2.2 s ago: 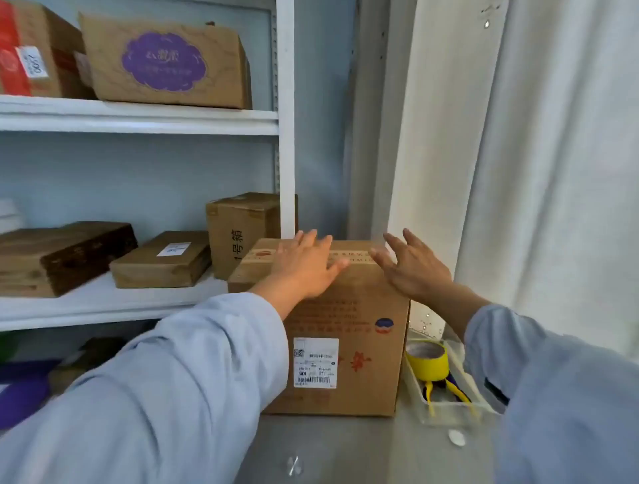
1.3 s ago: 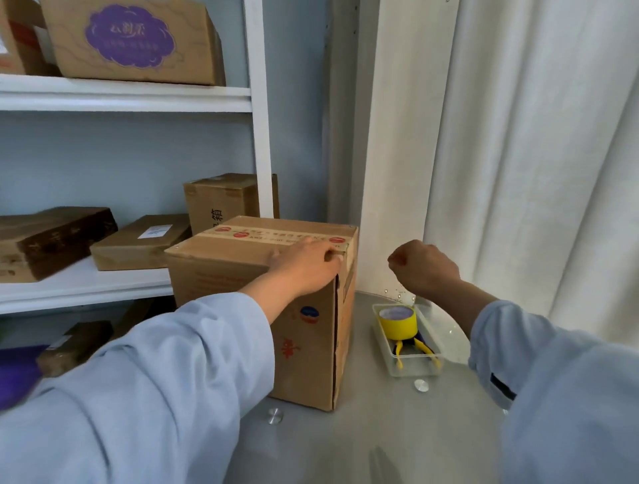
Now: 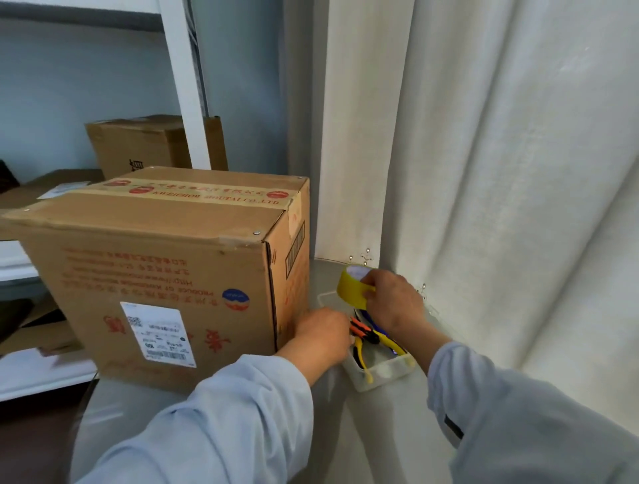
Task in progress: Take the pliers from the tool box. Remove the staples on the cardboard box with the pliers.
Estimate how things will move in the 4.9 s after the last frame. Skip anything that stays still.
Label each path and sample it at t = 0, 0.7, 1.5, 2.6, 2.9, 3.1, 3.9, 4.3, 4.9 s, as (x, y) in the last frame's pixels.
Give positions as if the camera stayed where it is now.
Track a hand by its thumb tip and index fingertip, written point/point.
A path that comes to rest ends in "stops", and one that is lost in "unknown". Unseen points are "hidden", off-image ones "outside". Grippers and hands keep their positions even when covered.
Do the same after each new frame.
large cardboard box with red print: (175, 279) (175, 279) (175, 279) (175, 279) (175, 279) (175, 279) (175, 279) (175, 279) (181, 298)
yellow-handled pliers: (371, 344) (361, 366) (337, 368) (333, 393) (329, 450) (331, 441) (308, 413) (177, 308) (73, 229)
yellow tape roll: (355, 285) (373, 317) (371, 323) (362, 352) (370, 335) (365, 330) (363, 333) stops
left hand: (349, 330)/(341, 328) (353, 376)/(344, 340) (333, 331)/(340, 310) (315, 328)/(322, 303) (313, 385)/(317, 356) (318, 393)/(320, 368) (287, 338)/(314, 323) (296, 322)/(249, 231) (159, 243)/(193, 195)
right hand: (372, 288)/(358, 270) (380, 317)/(379, 302) (374, 321)/(381, 308) (361, 372)/(373, 352) (376, 352)/(382, 344) (379, 334)/(367, 324) (346, 324)/(331, 359) (280, 231)/(275, 252) (210, 265)/(244, 207)

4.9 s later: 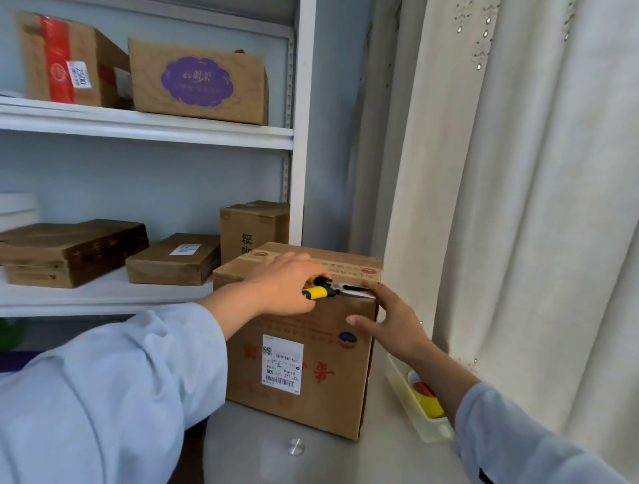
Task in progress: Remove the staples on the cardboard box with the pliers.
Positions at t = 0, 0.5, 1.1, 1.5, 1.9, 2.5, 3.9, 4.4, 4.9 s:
yellow-handled pliers: (329, 288) (339, 294) (338, 293) (344, 304) (340, 295) (335, 297) (352, 297) (344, 290) (346, 293)
left hand: (319, 298)/(336, 271) (338, 308)/(349, 276) (339, 302)/(350, 276) (349, 313)/(349, 282) (344, 305)/(350, 267) (334, 308)/(348, 282) (349, 303)/(351, 282) (341, 299)/(346, 286) (342, 298)/(350, 269)
right hand: (342, 316)/(358, 280) (365, 320)/(374, 285) (360, 325)/(374, 281) (361, 326)/(375, 282) (357, 324)/(372, 282) (357, 323)/(372, 282) (361, 313)/(376, 277) stops

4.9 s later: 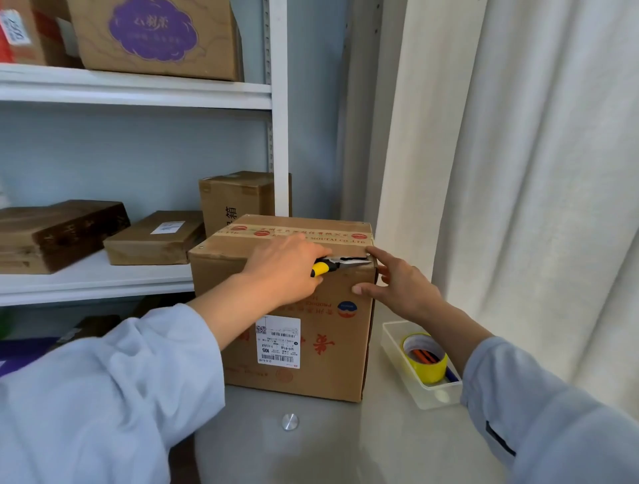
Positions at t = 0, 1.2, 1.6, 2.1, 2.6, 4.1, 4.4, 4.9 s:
yellow-handled pliers: (332, 263) (329, 266) (329, 260) (324, 263) (324, 253) (364, 389) (366, 390) (358, 379)
thin metal nail: (368, 259) (367, 256) (368, 253) (363, 252) (364, 251) (407, 415) (413, 411) (401, 420)
left hand: (328, 269)/(337, 237) (320, 272)/(330, 245) (317, 265)/(332, 238) (317, 270)/(324, 242) (318, 261)/(328, 232) (346, 397)/(344, 384) (348, 397)/(345, 384) (337, 381)/(336, 371)
right hand: (350, 284)/(366, 243) (348, 284)/(365, 243) (353, 273)/(365, 226) (359, 258)/(364, 226) (368, 243)/(365, 235) (411, 430)/(413, 427) (421, 411)/(423, 405) (419, 367)/(421, 379)

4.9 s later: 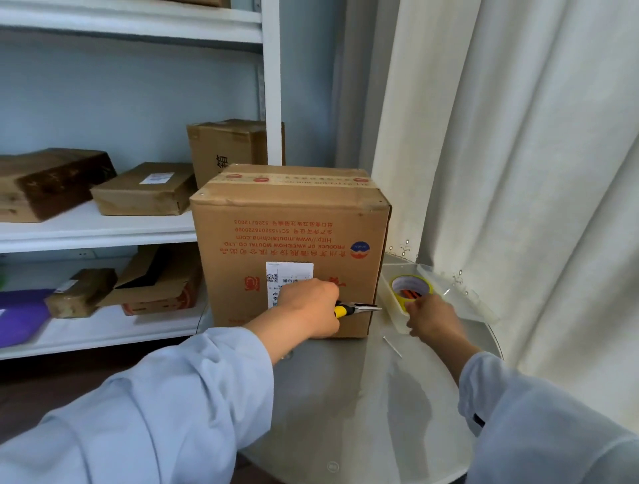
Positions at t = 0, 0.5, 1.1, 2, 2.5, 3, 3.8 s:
large cardboard box with red print: (292, 250) (287, 257) (274, 265) (269, 260) (267, 253) stops
yellow-handled pliers: (349, 309) (256, 200) (260, 184) (273, 201) (277, 196) (271, 202) (261, 193)
left hand: (329, 312)/(329, 303) (236, 217)/(240, 184) (245, 206)/(247, 193) (235, 198)/(273, 170) (263, 195)/(262, 184) (264, 206)/(270, 188) (259, 204)/(274, 179)
right hand: (406, 304)/(407, 314) (370, 205)/(378, 201) (270, 233)/(300, 181) (293, 233)/(312, 192) (287, 200)/(296, 180) (286, 200)/(288, 189) (298, 223)/(314, 184)

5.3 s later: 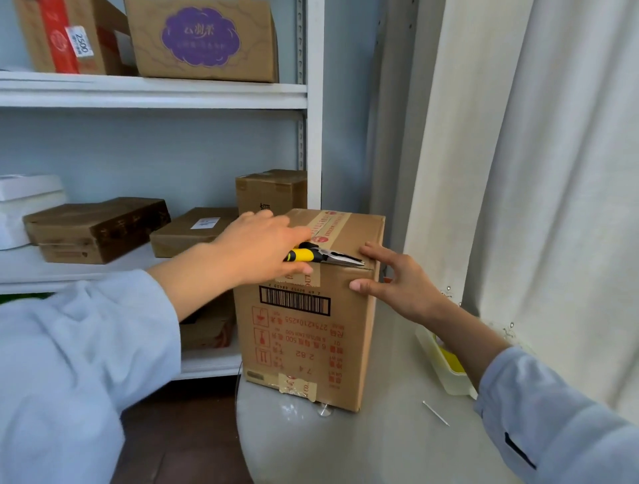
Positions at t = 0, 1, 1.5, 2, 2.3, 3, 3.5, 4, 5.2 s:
yellow-handled pliers: (318, 255) (325, 264) (328, 269) (328, 268) (326, 268) (325, 269) (325, 271) (322, 269) (375, 277)
thin metal nail: (363, 263) (369, 262) (366, 260) (366, 259) (366, 256) (368, 257) (367, 254) (365, 253) (414, 260)
left hand: (320, 264)/(319, 231) (332, 271)/(320, 243) (332, 277)/(315, 255) (331, 275)/(316, 246) (330, 275)/(316, 253) (302, 269)/(311, 243) (306, 275)/(306, 250) (305, 274)/(309, 251) (364, 287)/(348, 276)
right hand: (346, 279)/(359, 241) (349, 280)/(362, 241) (349, 279)/(362, 240) (349, 279)/(362, 240) (349, 278)/(362, 239) (349, 278)/(363, 240) (347, 278)/(360, 240) (345, 277)/(360, 239) (413, 245)/(408, 252)

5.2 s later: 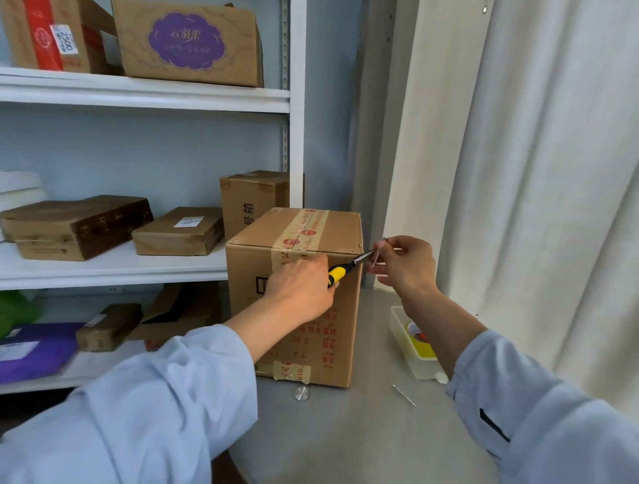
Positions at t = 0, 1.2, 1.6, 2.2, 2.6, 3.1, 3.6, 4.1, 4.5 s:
yellow-handled pliers: (346, 267) (372, 366) (358, 337) (285, 246) (290, 232) (300, 261) (292, 255) (302, 252) (307, 270)
thin metal nail: (378, 250) (402, 386) (408, 382) stops
left hand: (336, 276)/(322, 267) (350, 362)/(348, 354) (337, 333)/(335, 322) (253, 264)/(260, 255) (268, 253)/(278, 245) (272, 266)/(284, 253) (264, 252)/(281, 240) (268, 249)/(284, 245) (278, 284)/(284, 269)
right hand: (381, 238)/(377, 245) (409, 386)/(411, 386) (400, 335)/(398, 353) (347, 272)/(345, 244) (272, 278)/(310, 236) (321, 282)/(346, 239) stops

